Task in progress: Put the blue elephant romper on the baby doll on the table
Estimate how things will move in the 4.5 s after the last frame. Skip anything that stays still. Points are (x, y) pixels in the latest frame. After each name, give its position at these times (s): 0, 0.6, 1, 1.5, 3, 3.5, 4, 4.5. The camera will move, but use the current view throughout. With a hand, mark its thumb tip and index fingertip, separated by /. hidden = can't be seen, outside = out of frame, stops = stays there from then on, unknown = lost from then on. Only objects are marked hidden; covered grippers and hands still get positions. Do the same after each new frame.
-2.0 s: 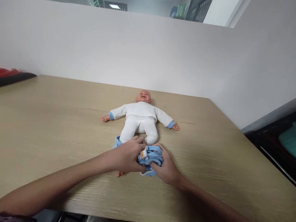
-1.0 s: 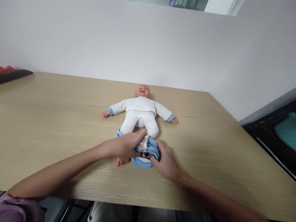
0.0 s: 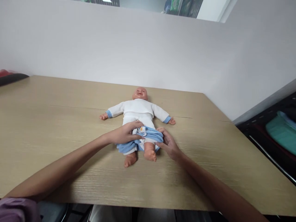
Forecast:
blue elephant romper: (141, 138) (141, 141) (139, 138) (136, 132) (138, 125) (139, 128) (139, 130) (141, 133)
baby doll in white top: (138, 117) (138, 117) (138, 117) (138, 117) (138, 117) (138, 117) (139, 120) (140, 124)
left hand: (145, 138)/(146, 134) (139, 145)/(144, 133) (123, 143)/(126, 136) (124, 124)/(125, 125) unknown
right hand: (155, 142)/(156, 136) (156, 137)/(154, 137) (150, 132)/(152, 132) (148, 116)/(148, 120) (142, 109)/(142, 108) (154, 122)/(154, 124) (156, 123)/(157, 124) (155, 126)/(152, 120)

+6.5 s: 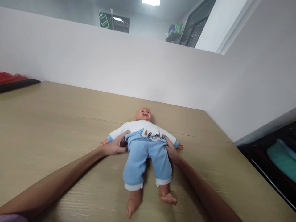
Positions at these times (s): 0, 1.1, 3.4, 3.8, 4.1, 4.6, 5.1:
blue elephant romper: (148, 152) (145, 155) hidden (142, 159) (140, 164) (146, 156) (147, 154)
baby doll in white top: (147, 144) (145, 146) hidden (142, 148) (140, 151) (146, 145) (147, 144)
left hand: (131, 150)/(132, 142) (129, 145)/(131, 149) unknown
right hand: (159, 144)/(157, 136) (160, 144)/(158, 144) unknown

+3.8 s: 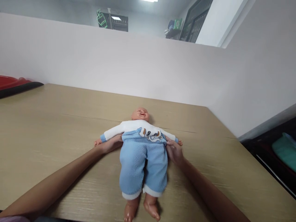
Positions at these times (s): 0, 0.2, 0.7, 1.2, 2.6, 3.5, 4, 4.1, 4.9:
blue elephant romper: (144, 156) (142, 160) (148, 153) (149, 151) (148, 156) (146, 154) (145, 154) (144, 154) (143, 153)
baby doll in white top: (143, 145) (141, 148) (147, 142) (148, 141) (144, 145) stops
left hand: (128, 139)/(136, 140) (121, 149)/(126, 145) (131, 141)/(131, 142) (130, 130)/(129, 135) (120, 133)/(123, 131) (124, 123)/(123, 131) (128, 134)/(121, 133) (125, 136)/(118, 136) (120, 142)/(121, 133)
right hand: (166, 143)/(159, 136) (164, 145)/(160, 139) (168, 138)/(169, 136) unknown

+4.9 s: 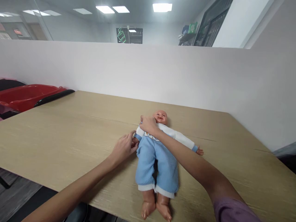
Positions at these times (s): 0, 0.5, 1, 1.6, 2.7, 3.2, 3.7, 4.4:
left hand: (136, 144)/(137, 135) (132, 144)/(129, 144) (140, 139)/(137, 133) (128, 140)/(129, 136) (144, 133)/(139, 132) (145, 126)/(142, 130) (151, 127)/(145, 130) (175, 142)/(172, 140)
right hand: (142, 124)/(141, 122) (150, 121)/(149, 119) (144, 122)/(145, 122) (154, 121)/(153, 120) (147, 123)/(144, 127) (151, 118)/(148, 121) (185, 135)/(182, 133) (188, 152)/(192, 140)

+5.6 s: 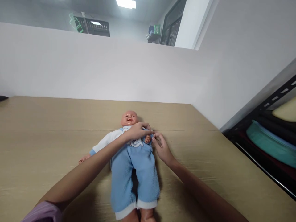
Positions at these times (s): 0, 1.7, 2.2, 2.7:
blue elephant romper: (134, 165) (140, 164) (141, 164) (144, 165)
baby doll in white top: (133, 154) (137, 153) (139, 153) (141, 152)
left hand: (153, 132)/(150, 135) (143, 127)/(147, 126) (143, 126)/(142, 124) (160, 150)/(156, 145)

